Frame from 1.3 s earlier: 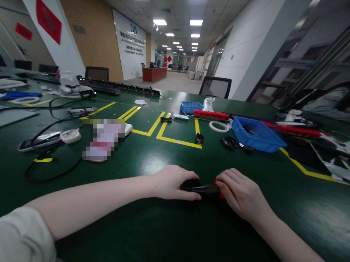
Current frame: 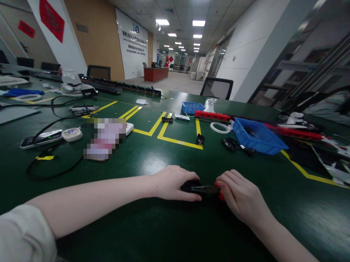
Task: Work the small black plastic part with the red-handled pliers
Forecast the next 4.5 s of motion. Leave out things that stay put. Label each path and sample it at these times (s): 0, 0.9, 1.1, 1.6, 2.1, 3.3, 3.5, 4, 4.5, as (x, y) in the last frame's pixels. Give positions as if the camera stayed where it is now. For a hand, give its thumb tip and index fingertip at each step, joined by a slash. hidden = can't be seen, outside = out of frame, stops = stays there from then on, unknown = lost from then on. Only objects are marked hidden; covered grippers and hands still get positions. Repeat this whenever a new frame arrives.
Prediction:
red-handled needle-nose pliers: (218, 190) (218, 191) (218, 191) (219, 191) (217, 191) (224, 183) stops
small black plastic part: (190, 187) (191, 187) (191, 187) (191, 188) (190, 188) (186, 181) (186, 180) (185, 177) (184, 178)
left hand: (201, 202)/(198, 185) (202, 201)/(198, 186) (201, 202)/(198, 186) (202, 203)/(200, 185) (201, 203)/(198, 185) (194, 189)/(192, 172) (194, 189)/(192, 170) (195, 188)/(186, 162) (194, 193)/(190, 157)
right hand: (218, 181)/(217, 188) (219, 181)/(218, 187) (218, 181)/(218, 188) (218, 181)/(219, 188) (217, 182)/(217, 187) (224, 172)/(224, 178) (222, 175)/(223, 178) (232, 193)/(233, 173) (234, 192)/(238, 170)

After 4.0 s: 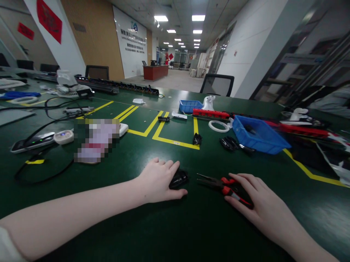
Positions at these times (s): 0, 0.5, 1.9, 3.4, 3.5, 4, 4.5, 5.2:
red-handled needle-nose pliers: (224, 187) (222, 185) (223, 195) (219, 198) (218, 197) (222, 196) (221, 196) (223, 199)
small black plastic part: (178, 179) (177, 181) (180, 187) stops
left hand: (188, 191)/(181, 163) (187, 196)/(184, 158) (181, 209)/(195, 168) (184, 206)/(194, 178) stops
right hand: (228, 196)/(230, 175) (230, 195)/(234, 172) (230, 205)/(232, 183) (226, 206)/(229, 188) (226, 205)/(228, 187) (229, 204)/(230, 186) (228, 204)/(229, 186) (232, 203)/(233, 189)

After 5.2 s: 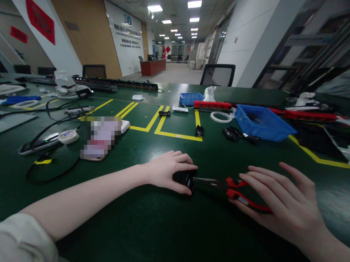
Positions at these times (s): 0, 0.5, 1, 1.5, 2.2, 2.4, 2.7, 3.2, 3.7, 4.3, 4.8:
red-handled needle-nose pliers: (229, 188) (225, 185) (227, 184) (230, 181) (223, 182) (222, 183) (224, 182) stops
small black plastic part: (185, 180) (184, 180) (183, 178) (185, 172) (187, 173) (187, 172) stops
left hand: (190, 195)/(198, 169) (189, 196)/(199, 169) (184, 188)/(201, 169) (184, 178)/(197, 173) (185, 179)/(196, 177) (187, 181)/(194, 177) (187, 179)/(194, 177) (186, 180)/(192, 177) (187, 179)/(194, 169) (187, 178)/(199, 158) (188, 179)/(198, 166)
right hand: (238, 191)/(239, 177) (231, 194)/(233, 177) (233, 193)/(233, 174) (236, 189)/(238, 169) (229, 191)/(229, 172) (227, 193)/(227, 172) (233, 192)/(232, 170) (229, 191)/(229, 171) (232, 190)/(231, 172) (231, 192)/(230, 171) (233, 193)/(234, 170)

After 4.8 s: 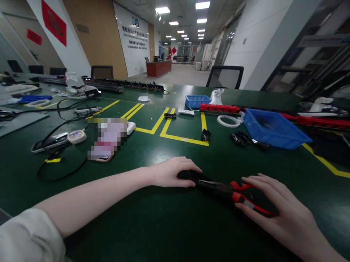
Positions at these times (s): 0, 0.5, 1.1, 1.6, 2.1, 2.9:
red-handled needle-nose pliers: (233, 192) (234, 193) (223, 179) (225, 174) (225, 179) (225, 183)
left hand: (194, 186)/(204, 173) (195, 187)/(207, 176) (192, 181)/(202, 164) (195, 184)/(198, 168) (191, 182)/(203, 167) (194, 182)/(200, 169)
right hand: (242, 204)/(242, 179) (244, 201)/(242, 179) (225, 186)/(228, 168) (229, 181)/(228, 161) (226, 186)/(225, 168) (227, 193)/(225, 172)

